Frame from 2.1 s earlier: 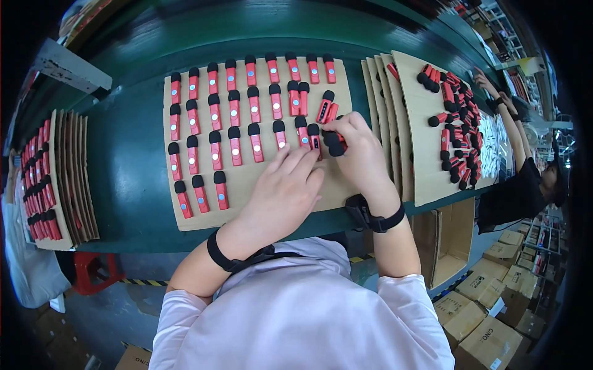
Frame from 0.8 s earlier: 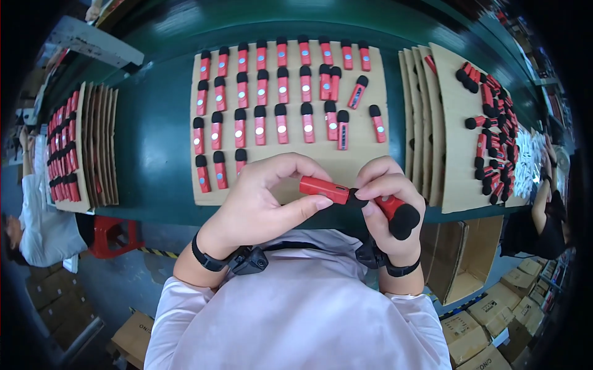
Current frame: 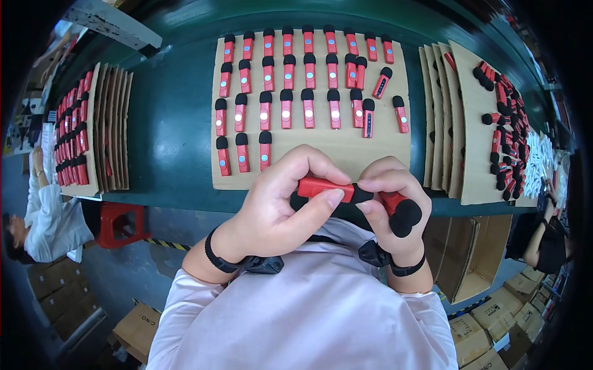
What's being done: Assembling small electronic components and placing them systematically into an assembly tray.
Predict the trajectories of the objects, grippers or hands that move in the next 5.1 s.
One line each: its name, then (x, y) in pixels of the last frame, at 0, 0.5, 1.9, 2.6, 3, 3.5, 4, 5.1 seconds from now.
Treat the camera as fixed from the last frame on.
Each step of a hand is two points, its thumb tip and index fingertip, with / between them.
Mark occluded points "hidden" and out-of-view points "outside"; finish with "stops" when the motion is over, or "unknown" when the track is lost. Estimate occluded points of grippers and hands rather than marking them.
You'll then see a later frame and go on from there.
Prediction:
red mini microphone with black foam tip: (334, 191) (343, 183) (339, 187) (289, 157) (288, 150) (302, 147) stops
red mini microphone with black foam tip: (400, 114) (400, 114) (400, 114) (400, 114) (400, 114) (396, 111) (391, 91) (397, 79)
red mini microphone with black foam tip: (400, 205) (405, 222) (382, 183) (382, 192) (420, 153) (408, 120) (392, 95) (372, 129)
red mini microphone with black foam tip: (396, 219) (399, 233) (384, 198) (384, 204) (421, 166) (408, 130) (392, 104) (374, 141)
left hand: (336, 201)/(341, 173) (318, 183)/(319, 171) (326, 198)/(328, 179) (285, 185)/(291, 166) (283, 169)/(289, 145) (374, 69)/(384, 66) (373, 75)/(380, 78) (364, 94)/(374, 80)
right hand: (351, 203)/(360, 184) (361, 200)/(370, 189) (345, 185)/(346, 164) (363, 188)/(364, 175) (403, 149)/(408, 139) (403, 126)/(411, 120) (391, 104)/(400, 103) (366, 141)/(374, 123)

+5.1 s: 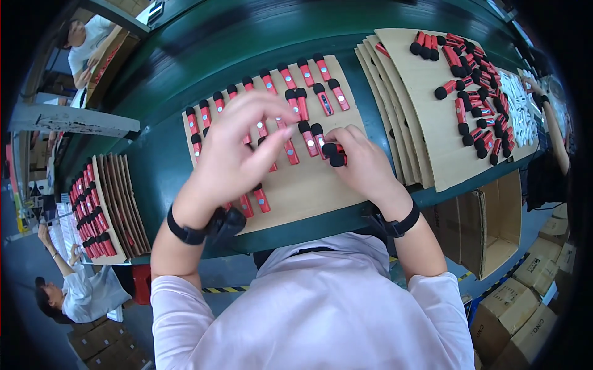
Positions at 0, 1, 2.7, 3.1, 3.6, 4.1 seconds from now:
red mini microphone with black foam tip: (333, 149) (328, 141) (294, 225) (295, 226) (325, 167) (346, 141)
red mini microphone with black foam tip: (338, 159) (334, 152) (350, 227) (349, 228) (370, 188) (363, 169)
left hand: (291, 136)/(294, 121) (304, 172)/(310, 146) (297, 237)/(288, 215) (292, 235)/(289, 216) (282, 211)/(272, 192) (284, 214)/(277, 199)
right hand: (331, 161)/(333, 143) (328, 152)/(328, 125) (314, 234)/(310, 213) (313, 233)/(308, 212) (346, 175)/(337, 159) (359, 159)/(356, 149)

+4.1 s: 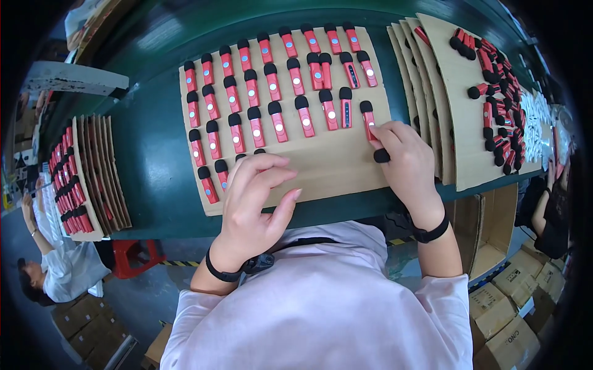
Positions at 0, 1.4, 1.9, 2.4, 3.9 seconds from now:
red mini microphone with black foam tip: (381, 154) (321, 209) (315, 214) (304, 200) (296, 157)
left hand: (293, 193)/(289, 176) (315, 223)/(307, 195) (310, 221)/(309, 200) (299, 213)/(290, 185) (277, 198)/(278, 178)
right hand: (379, 143)/(378, 131) (324, 217)/(325, 194) (327, 220)/(327, 195) (322, 208)/(321, 189) (484, 93)/(483, 79)

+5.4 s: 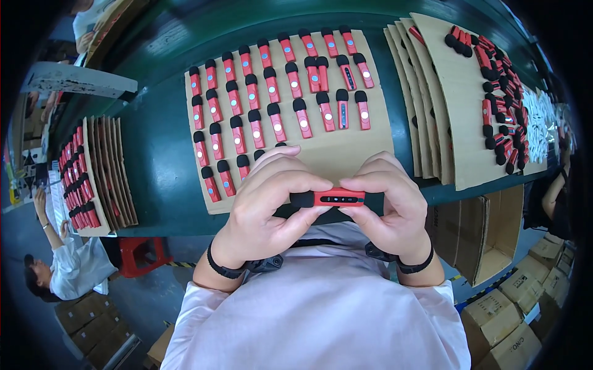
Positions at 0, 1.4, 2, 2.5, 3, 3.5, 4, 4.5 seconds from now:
red mini microphone with black foam tip: (328, 198) (309, 156) stops
red mini microphone with black foam tip: (452, 36) (452, 36) (450, 38) (450, 43) (323, 197) (325, 196) (323, 199) (323, 202)
red mini microphone with black foam tip: (460, 41) (460, 41) (459, 42) (463, 29) (338, 208) (379, 194) (383, 206) (381, 200)
red mini microphone with black foam tip: (467, 45) (467, 45) (467, 47) (466, 45) (343, 220) (376, 207) (377, 216) (377, 214)
left hand: (325, 211)/(320, 184) (285, 184)/(290, 158) (274, 190)/(272, 170) (277, 192)/(274, 172) (318, 211)/(318, 181) (313, 210)/(306, 189) (321, 214)/(312, 186) (317, 213)/(319, 191)
right hand: (341, 208)/(345, 182) (328, 185)/(321, 164) (478, 49)/(456, 23) (454, 62)/(441, 34) (330, 210)/(323, 185) (335, 209)/(338, 184) (337, 212)/(341, 188) (337, 214)/(340, 185)

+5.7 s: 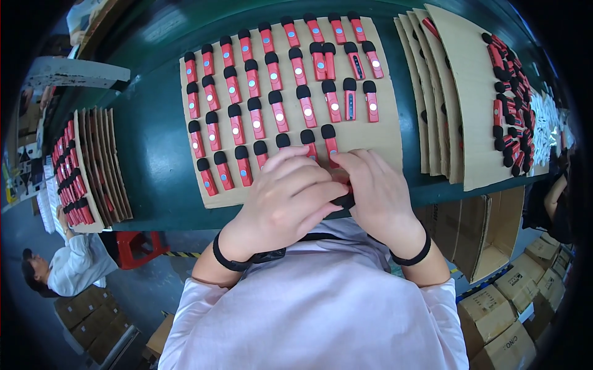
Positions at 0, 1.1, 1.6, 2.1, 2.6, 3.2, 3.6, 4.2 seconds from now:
red mini microphone with black foam tip: (344, 197) (330, 203) (334, 197) (357, 143) stops
red mini microphone with black foam tip: (348, 203) (392, 219) (386, 216) (369, 171) (346, 200) (336, 200) (341, 194) (339, 192)
left hand: (327, 204)/(335, 182) (325, 212)/(329, 190) (324, 208)/(320, 186) (308, 181)/(308, 160) (336, 207)/(342, 186) (316, 212)/(313, 188) (318, 208)/(318, 194) (315, 204)/(314, 187)
right hand: (351, 184)/(338, 155) (349, 213)/(355, 191) (345, 213)/(349, 187) (360, 156)/(367, 146) (340, 180)/(346, 159) (341, 212)/(348, 184) (335, 207)/(333, 180) (354, 196)/(344, 177)

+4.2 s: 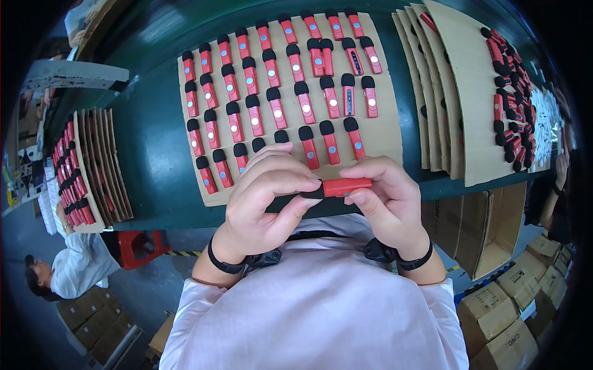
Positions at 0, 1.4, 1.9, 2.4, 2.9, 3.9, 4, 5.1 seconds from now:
red mini microphone with black foam tip: (337, 188) (332, 192) (333, 194) (380, 148) (380, 137) (381, 151) (381, 151) hidden
left hand: (314, 200)/(312, 183) (328, 201)/(326, 182) (324, 204)/(331, 184) (321, 181)/(324, 154) (299, 180)/(302, 160) (181, 171)/(178, 163) (178, 173)/(176, 165) (134, 153)/(127, 115)
right hand: (352, 191)/(343, 173) (337, 189)/(333, 174) (355, 183)/(337, 181) (383, 161)/(390, 157) (381, 153)/(392, 150) unknown

